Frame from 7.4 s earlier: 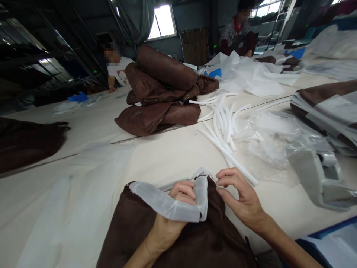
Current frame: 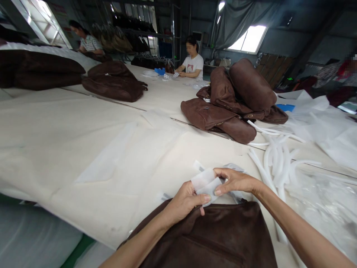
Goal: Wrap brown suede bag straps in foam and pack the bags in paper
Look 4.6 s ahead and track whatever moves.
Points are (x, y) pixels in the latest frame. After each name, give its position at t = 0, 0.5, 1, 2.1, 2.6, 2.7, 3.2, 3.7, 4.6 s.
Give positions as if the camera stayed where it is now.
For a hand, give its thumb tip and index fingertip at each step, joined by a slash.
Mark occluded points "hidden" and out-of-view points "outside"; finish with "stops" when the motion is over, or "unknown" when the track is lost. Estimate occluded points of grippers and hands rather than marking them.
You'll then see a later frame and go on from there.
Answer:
brown suede bag: (212, 238) (208, 239) (212, 243) (236, 240) (235, 241) (234, 241) (233, 242) (217, 250) (231, 249)
small white foam wrap sheet: (206, 186) (209, 194) (210, 194) (219, 185) (219, 186) (219, 186) (220, 187) (222, 191) (216, 188)
piece of clear tape: hidden hidden hidden hidden outside outside outside (228, 198) hidden
left hand: (214, 198)/(216, 193) (211, 196)/(208, 196) (208, 193)/(199, 192) (222, 190)/(215, 189) unknown
right hand: (216, 194)/(208, 182) (217, 193)/(212, 193) (218, 191)/(214, 198) outside outside outside outside (230, 198)/(230, 206) (221, 194)/(219, 199)

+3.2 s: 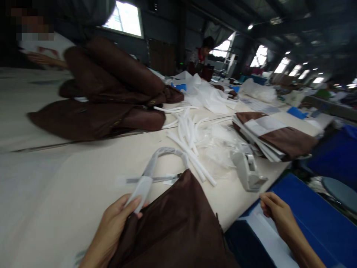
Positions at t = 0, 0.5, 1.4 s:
brown suede bag: (170, 227) (151, 257) (161, 241)
small white foam wrap sheet: (139, 194) (134, 200) (130, 202)
piece of clear tape: (259, 197) (139, 203) hidden
left hand: (144, 197)/(143, 198) (138, 202)/(140, 206) (131, 201)/(136, 209)
right hand: (258, 189)/(263, 198) (135, 204)/(147, 206) (132, 205)/(139, 208)

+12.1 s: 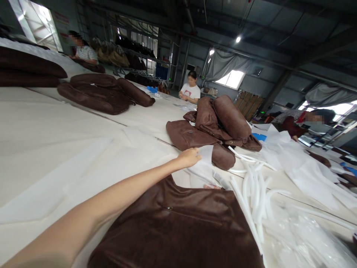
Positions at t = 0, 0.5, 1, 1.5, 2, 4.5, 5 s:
brown suede bag: hidden (194, 242) (199, 205) (201, 240) (194, 233) hidden hidden
long white paper strip: (203, 164) (218, 213) outside outside stops
wide white paper sheet: hidden (108, 208) (108, 208) (108, 208) (108, 208) (78, 205) (78, 204)
left hand: (202, 157)/(201, 155) (179, 242)/(172, 246) (202, 190)/(197, 184) (194, 258)/(194, 247) (152, 266)/(167, 239) (117, 192)/(111, 186) (108, 182)/(103, 184)

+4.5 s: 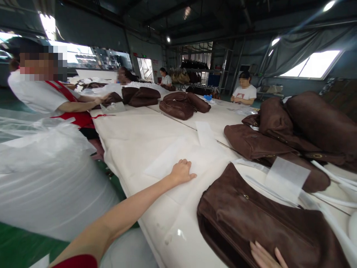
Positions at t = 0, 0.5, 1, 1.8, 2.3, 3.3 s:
brown suede bag: hidden hidden hidden (270, 224) (278, 222) (263, 212)
wide white paper sheet: (181, 173) (183, 171) outside outside outside outside
left hand: (194, 174)/(190, 168) (189, 164)/(186, 165) outside (242, 264)/(239, 250) (254, 236)/(255, 234) unknown

